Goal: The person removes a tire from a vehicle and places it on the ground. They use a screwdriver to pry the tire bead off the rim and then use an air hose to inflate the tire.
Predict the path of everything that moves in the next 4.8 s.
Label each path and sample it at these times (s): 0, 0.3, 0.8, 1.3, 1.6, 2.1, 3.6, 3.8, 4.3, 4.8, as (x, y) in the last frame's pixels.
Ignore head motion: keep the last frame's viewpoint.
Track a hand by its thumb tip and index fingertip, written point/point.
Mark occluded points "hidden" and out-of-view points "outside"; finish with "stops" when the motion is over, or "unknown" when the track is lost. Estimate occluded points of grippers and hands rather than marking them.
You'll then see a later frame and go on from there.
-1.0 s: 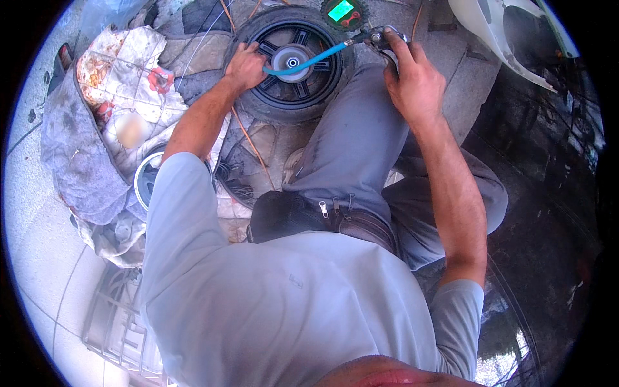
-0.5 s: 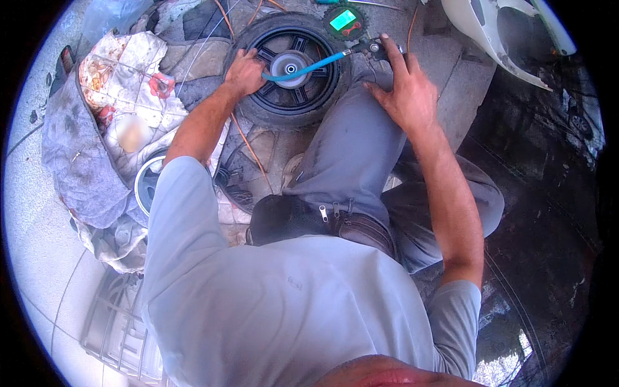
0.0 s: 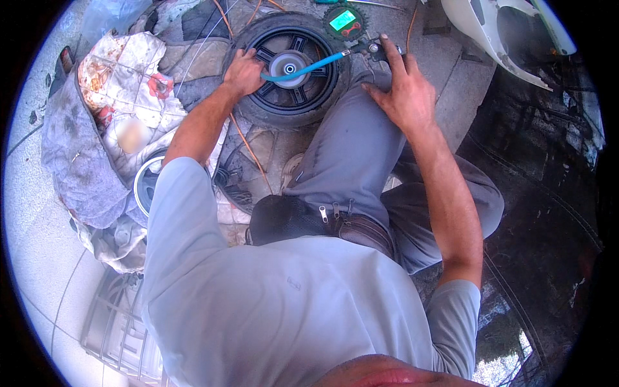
black scooter wheel with tire: (289, 70) (289, 69) (289, 69) (289, 69) (290, 69) (291, 70) (289, 69) (289, 69) (290, 69) (271, 72)
digital tire inflator with blue hose: (358, 45) (358, 45) (354, 44) (355, 43) (355, 43) (356, 42) hidden (356, 48) (359, 39) (460, 36)
left hand: (264, 76)/(258, 73) (264, 76)/(257, 73) (263, 76)/(259, 74) (264, 76)/(258, 73) (265, 76)/(258, 73) (265, 76)/(258, 73) (265, 76)/(258, 72) (265, 76)/(258, 73) (262, 69)/(255, 54) (226, 78)/(214, 82)
right hand: (371, 87)/(385, 38) (371, 87)/(384, 38) (381, 82)/(384, 37) (386, 79)/(383, 36) stops

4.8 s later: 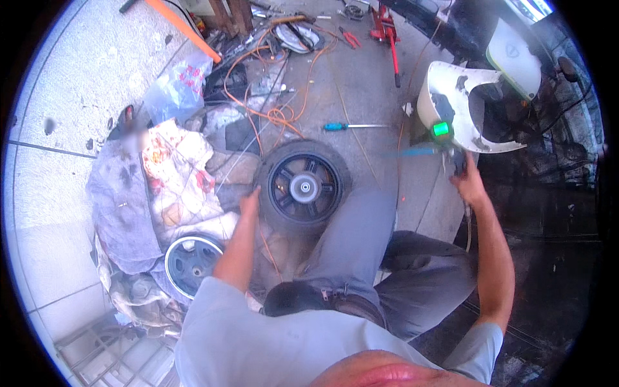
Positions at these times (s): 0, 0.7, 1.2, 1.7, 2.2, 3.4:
black scooter wheel with tire: (304, 187) (347, 169) (313, 152) (314, 143) (319, 145) outside
digital tire inflator with blue hose: (445, 147) (438, 226) (441, 219) (421, 227) (451, 210) outside
left hand: (268, 185)/(258, 186) (338, 148)/(325, 143) (311, 149)/(281, 126) (302, 129)/(283, 120) (318, 146)/(288, 130) outside
right hand: (461, 186)/(472, 155) (449, 307)/(452, 302) (456, 233)/(460, 236) (434, 251)/(434, 255) (464, 221)/(468, 217) outside

